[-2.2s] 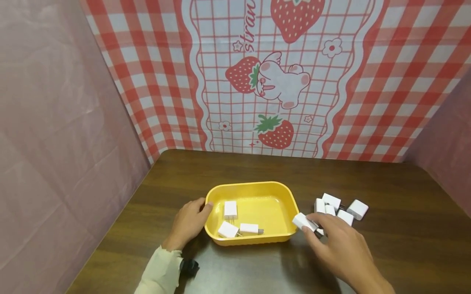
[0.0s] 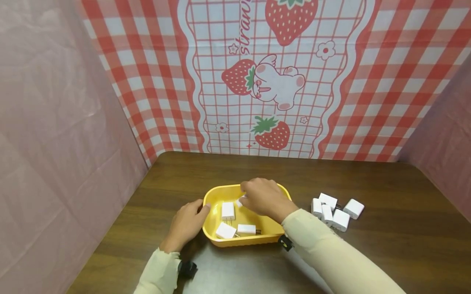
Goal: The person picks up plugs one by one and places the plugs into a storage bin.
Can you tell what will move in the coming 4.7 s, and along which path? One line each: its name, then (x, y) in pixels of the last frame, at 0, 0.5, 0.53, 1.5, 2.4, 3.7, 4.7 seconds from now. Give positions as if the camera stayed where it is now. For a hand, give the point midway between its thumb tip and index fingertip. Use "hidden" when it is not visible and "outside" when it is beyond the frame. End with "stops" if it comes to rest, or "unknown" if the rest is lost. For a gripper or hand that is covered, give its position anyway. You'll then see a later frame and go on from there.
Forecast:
white charger plug: (241, 202) (249, 209) stops
right hand: (250, 197) (242, 196) (242, 196) (269, 189) (318, 193) (357, 205) (356, 208)

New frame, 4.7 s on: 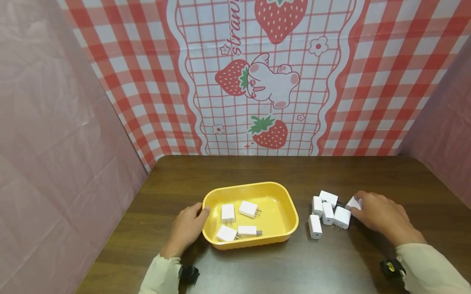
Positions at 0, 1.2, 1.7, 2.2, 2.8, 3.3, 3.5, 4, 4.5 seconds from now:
white charger plug: (354, 204) (358, 198) (350, 198) (335, 199) (313, 202) (286, 209) (278, 212) (266, 220) (268, 223)
right hand: (357, 205) (359, 196) (351, 195) (336, 199) (317, 201) (288, 211) (281, 213) (268, 219) (267, 217)

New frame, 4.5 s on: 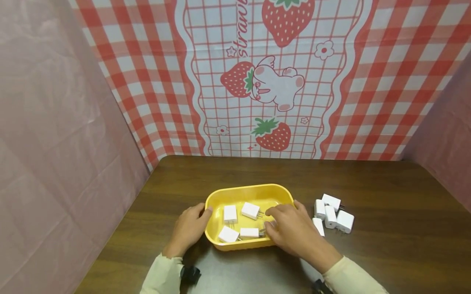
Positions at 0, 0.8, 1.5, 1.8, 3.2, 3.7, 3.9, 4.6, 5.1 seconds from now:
right hand: (270, 218) (295, 208) (324, 213) (332, 213) (341, 220) (342, 219) (344, 219) (346, 216) (339, 215)

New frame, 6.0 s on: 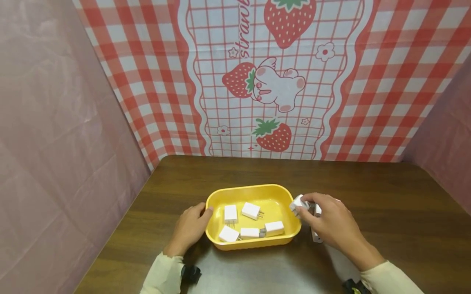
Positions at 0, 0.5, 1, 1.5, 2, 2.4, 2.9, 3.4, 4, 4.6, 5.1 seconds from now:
white charger plug: (299, 204) (278, 204) (258, 203) (242, 201) (233, 201) (230, 210) stops
right hand: (302, 203) (281, 203) (259, 205) (244, 202) (234, 200) (233, 204) (247, 196) (271, 194) (310, 195) (328, 207) (330, 212)

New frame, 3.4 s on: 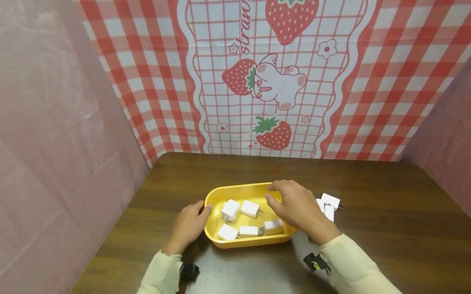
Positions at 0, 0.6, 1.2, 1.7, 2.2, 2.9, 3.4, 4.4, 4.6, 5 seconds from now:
white charger plug: (329, 212) (329, 212) (329, 211) (330, 212) (330, 212) (333, 213) (335, 210) (328, 203) (320, 202) (309, 204)
right hand: (271, 193) (310, 194) (327, 206) (329, 211) (331, 212) (338, 212) (341, 212) (334, 203) (326, 201) (315, 202)

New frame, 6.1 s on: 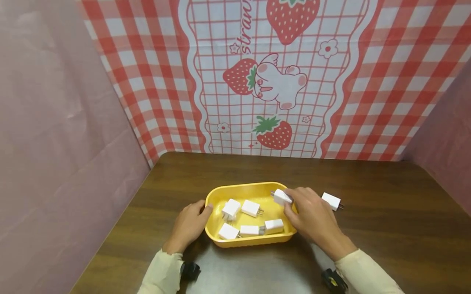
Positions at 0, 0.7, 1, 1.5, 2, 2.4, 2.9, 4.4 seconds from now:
white charger plug: (283, 198) (274, 190) (272, 189) (272, 211) stops
right hand: (289, 197) (279, 189) (277, 187) (281, 188) (301, 190) (321, 191) (329, 196) (333, 206)

